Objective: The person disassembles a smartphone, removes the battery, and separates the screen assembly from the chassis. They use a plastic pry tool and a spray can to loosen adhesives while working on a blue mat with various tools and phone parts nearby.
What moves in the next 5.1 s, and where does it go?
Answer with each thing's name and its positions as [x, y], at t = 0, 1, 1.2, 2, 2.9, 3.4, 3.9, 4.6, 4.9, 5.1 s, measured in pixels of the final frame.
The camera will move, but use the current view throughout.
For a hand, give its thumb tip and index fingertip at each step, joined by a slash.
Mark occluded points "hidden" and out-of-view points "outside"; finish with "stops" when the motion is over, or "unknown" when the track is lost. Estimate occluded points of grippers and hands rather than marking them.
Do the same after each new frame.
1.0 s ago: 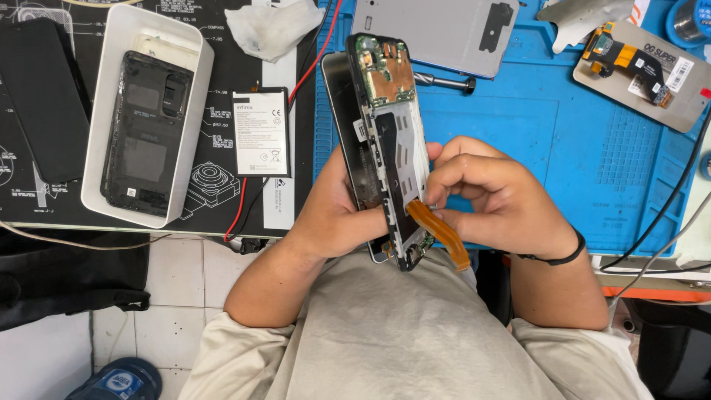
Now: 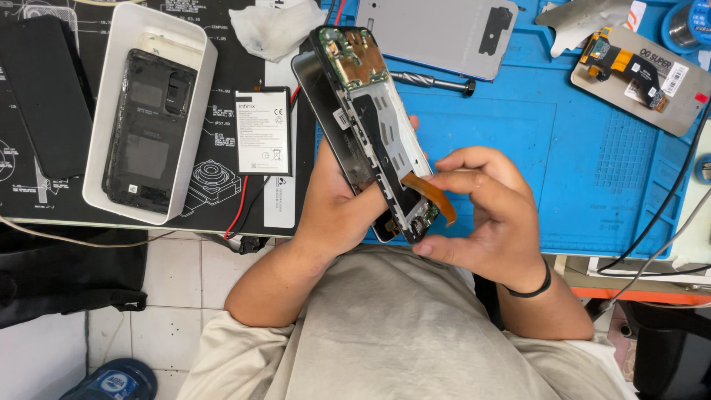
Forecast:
phone chassis frame: [380, 133] [385, 112] [385, 110] [428, 88] [453, 91] [468, 111] [494, 100] [463, 161] [456, 175] [452, 174]
OG Plus screen assembly with flex cable: [342, 139] [340, 130] [343, 128] [347, 125] [352, 135] [365, 147] [361, 149] [234, 127] [257, 125] [277, 121]
left hand: [401, 174]/[387, 114] [379, 177]/[370, 99] [383, 177]/[367, 99] [375, 164]/[364, 125] [379, 179]/[384, 121] [384, 192]/[397, 135] [383, 197]/[388, 134] [286, 190]/[279, 111] [297, 177]/[289, 121] [315, 171]/[282, 106]
right hand: [414, 251]/[433, 183] [424, 230]/[441, 144] [432, 228]/[444, 152] [512, 175]/[452, 133] [551, 168]/[484, 130] [549, 176]/[470, 142] [577, 166]/[502, 137] [548, 158]/[465, 156] [556, 125]/[467, 154] [542, 156]/[496, 157]

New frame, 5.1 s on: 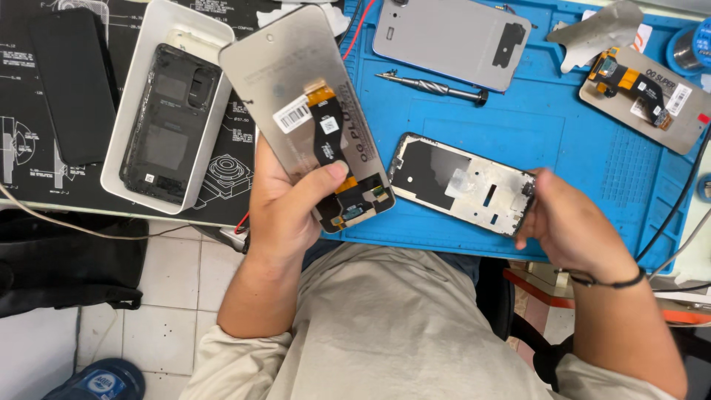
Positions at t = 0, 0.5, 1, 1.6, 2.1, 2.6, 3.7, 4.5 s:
phone chassis frame: [462, 183] [459, 191] [459, 191] [459, 191] [454, 190] [444, 166] [502, 163] [476, 162]
OG Plus screen assembly with flex cable: [307, 119] [359, 128] [222, 68] [181, 58] stops
left hand: [339, 169]/[312, 105] [390, 173]/[371, 119] [214, 189]/[186, 149] [263, 240]/[268, 208] [366, 210]/[341, 155] [329, 200]/[337, 167] [449, 327]/[437, 195] [436, 203]/[469, 96]
right hand: [551, 170]/[505, 170] [497, 201]/[520, 150] [293, 149]/[258, 23] [323, 72]/[356, 61] [462, 236]/[477, 162] [470, 207]/[466, 130] [494, 305]/[469, 175] [510, 209]/[531, 183]

